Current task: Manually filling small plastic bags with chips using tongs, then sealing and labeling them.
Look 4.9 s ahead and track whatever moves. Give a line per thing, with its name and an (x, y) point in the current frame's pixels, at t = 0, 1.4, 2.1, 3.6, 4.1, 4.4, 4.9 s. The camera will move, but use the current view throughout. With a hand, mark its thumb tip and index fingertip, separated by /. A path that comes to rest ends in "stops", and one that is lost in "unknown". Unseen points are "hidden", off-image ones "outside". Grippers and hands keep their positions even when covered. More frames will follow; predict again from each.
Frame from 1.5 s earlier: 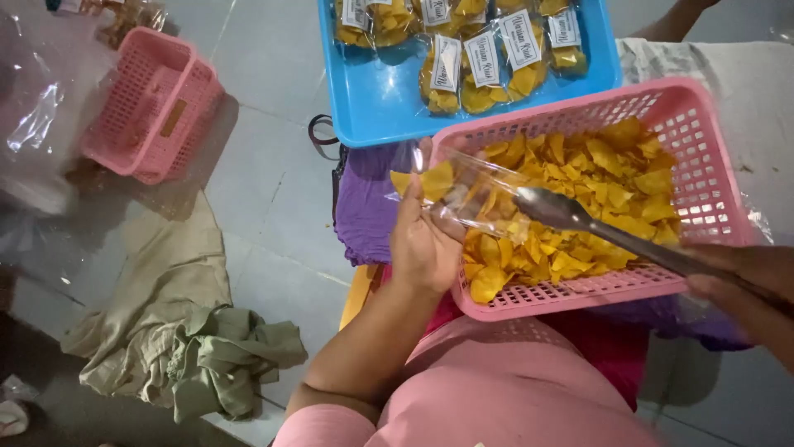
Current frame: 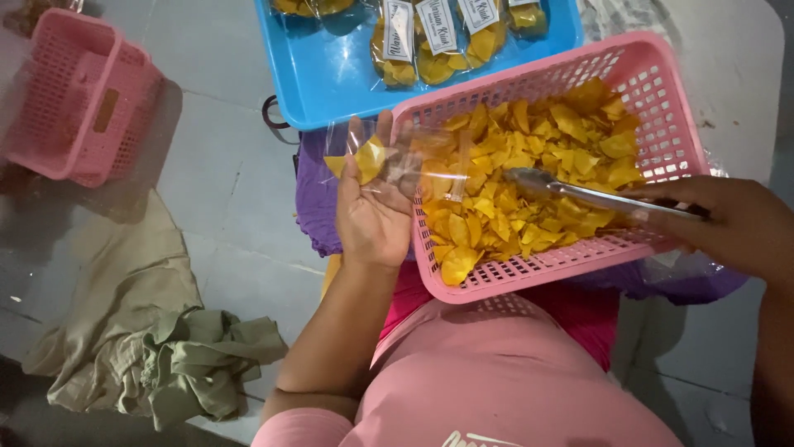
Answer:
clear plastic bag of chips: (397, 161) (460, 148) (481, 156) (439, 142) stops
metal tongs: (602, 199) (654, 150) (638, 180) (590, 192) (587, 189) (587, 182) (583, 170)
left hand: (350, 155)/(355, 118) (413, 153)/(442, 122) (442, 154)/(468, 123) (385, 147)/(420, 128) stops
right hand: (654, 223)/(644, 201) (732, 182)/(700, 152) (718, 215)/(686, 190) (640, 210)/(622, 167) (625, 211)/(616, 171) (636, 213)/(632, 192) (628, 200)/(627, 185)

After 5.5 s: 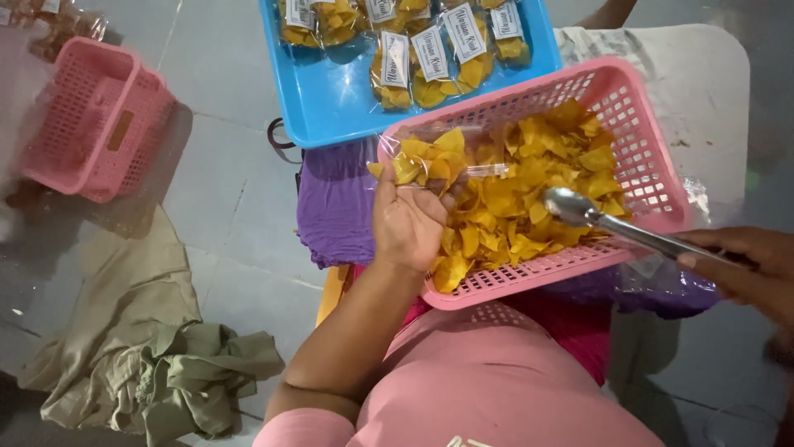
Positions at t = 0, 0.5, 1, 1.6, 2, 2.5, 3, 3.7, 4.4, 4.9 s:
clear plastic bag of chips: (439, 158) (438, 155) (450, 163) (466, 160) (447, 154) (448, 155) (450, 154) (458, 154) (477, 151) (471, 146)
metal tongs: (645, 236) (653, 230) (681, 212) (647, 189) (662, 216) (610, 224) (614, 192) (652, 202) (665, 154) (697, 138)
left hand: (389, 162)/(424, 139) (389, 161)/(420, 137) (400, 161)/(437, 145) (414, 159)/(454, 147) (400, 155)/(431, 137) (400, 157)/(432, 138) (400, 157)/(434, 139) (408, 155)/(444, 142) (420, 157)/(458, 151) (413, 155)/(466, 156)
right hand: (694, 264)/(676, 243) (704, 262)/(684, 239) (739, 254)/(752, 228) (705, 225)/(683, 193) (724, 250)/(699, 220) (657, 266)/(651, 225) (652, 240)/(649, 204) (723, 236)/(697, 208) (729, 187)/(706, 154) (758, 200)/(753, 155)

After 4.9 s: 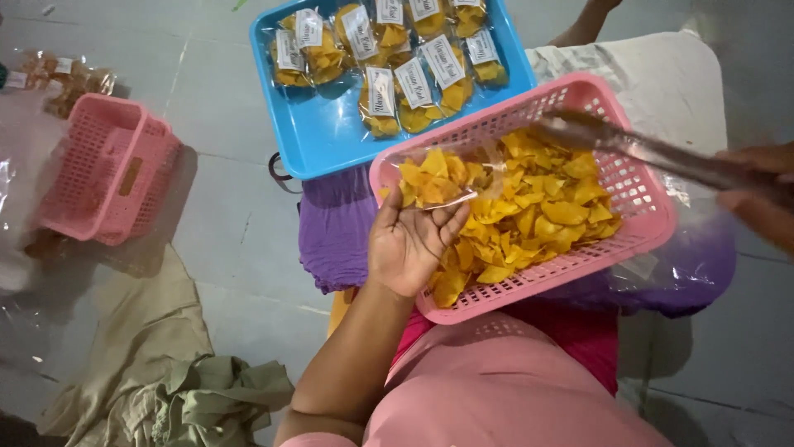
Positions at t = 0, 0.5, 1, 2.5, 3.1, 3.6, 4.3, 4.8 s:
clear plastic bag of chips: (444, 176) (424, 171) (424, 174) (461, 176) (506, 199) (498, 203) (535, 196) (538, 216)
metal tongs: (658, 153) (608, 189) (584, 182) (570, 209) (546, 196) stops
left hand: (394, 188)/(439, 185) (378, 185)/(403, 165) (381, 186)/(413, 166) (406, 186)/(450, 177) (428, 197)/(473, 184) (472, 235)/(494, 206) (476, 230)/(487, 199) (470, 221)/(487, 198)
right hand: (722, 206)/(710, 165) (649, 223)/(652, 195) (629, 206)/(629, 184) (609, 246)/(607, 219) (557, 231)/(557, 214) (544, 209)/(553, 161) (589, 211)/(590, 182) (579, 232)/(581, 200)

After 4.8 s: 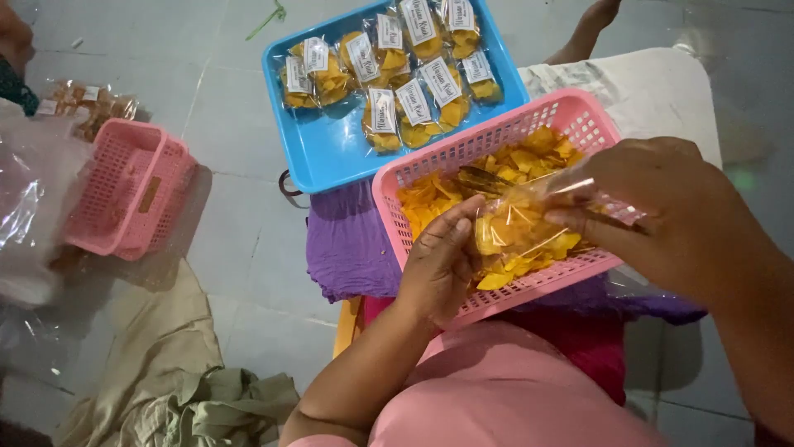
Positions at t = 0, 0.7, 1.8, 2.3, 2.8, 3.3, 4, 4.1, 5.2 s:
clear plastic bag of chips: (526, 220) (531, 227) (522, 228) (522, 216) (522, 234) (518, 236) (544, 239) (537, 232) (561, 239)
left hand: (464, 227)/(479, 205) (491, 249)/(497, 219) (509, 250)/(501, 223) (504, 230)/(499, 209) (502, 222)/(505, 199) (497, 218)/(511, 187) (532, 255)/(530, 224) (524, 252)/(525, 216) (509, 245)/(514, 211)
right hand: (563, 233)/(562, 202) (585, 212)/(592, 189) (530, 262)/(538, 201) (522, 271)/(540, 224) (563, 256)/(564, 233) (533, 289)/(557, 221) (577, 257)/(570, 238) (575, 261)/(567, 232) (626, 214)/(629, 204)

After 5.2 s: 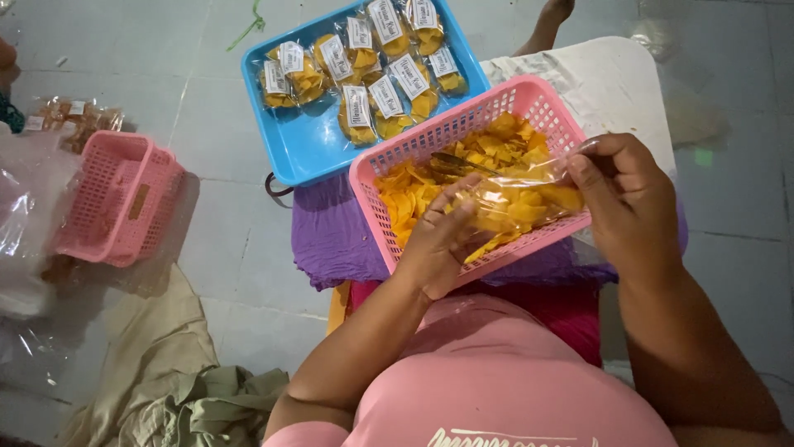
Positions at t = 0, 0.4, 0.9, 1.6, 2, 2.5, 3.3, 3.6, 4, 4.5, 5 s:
clear plastic bag of chips: (521, 199) (524, 203) (523, 203) (492, 192) (420, 176) (444, 179) (474, 192) (477, 197) (414, 198) stops
left hand: (474, 209)/(479, 178) (465, 209)/(484, 184) (480, 226)/(496, 215) (464, 221)/(473, 230) (391, 204)/(401, 171) (405, 201)/(416, 182) (443, 218)/(451, 184) (442, 214)/(465, 186) (388, 218)/(406, 202) (381, 212)/(398, 207) (388, 212)/(402, 211)
right hand: (575, 168)/(577, 157) (574, 182)/(600, 172) (563, 185)/(563, 172) (569, 198)/(579, 148) (551, 197)/(548, 172) (534, 146)/(526, 128) (538, 155)/(524, 152) (511, 203)/(510, 177) (674, 175)/(677, 174) (597, 151)/(592, 137) (553, 154)/(543, 143)

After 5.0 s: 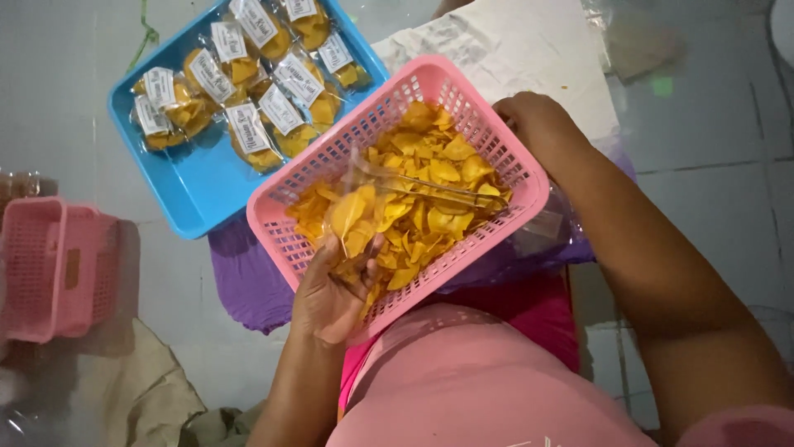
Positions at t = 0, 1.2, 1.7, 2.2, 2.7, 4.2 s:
clear plastic bag of chips: (354, 214) (337, 201) (337, 201) (294, 200) (311, 204) (326, 207)
pink basket of chips: (398, 196) (398, 196) (398, 196) (381, 191) (388, 197) (385, 204)
left hand: (329, 242)/(345, 237) (313, 233)/(323, 222) (312, 231)/(328, 214) (276, 228)/(286, 208) (291, 234)/(309, 215) (306, 240)/(319, 219)
right hand: (504, 131)/(494, 119) (575, 270)/(572, 253) (570, 230)/(570, 212) (523, 194)/(512, 177) (487, 146)/(481, 136) (507, 129)/(510, 126)

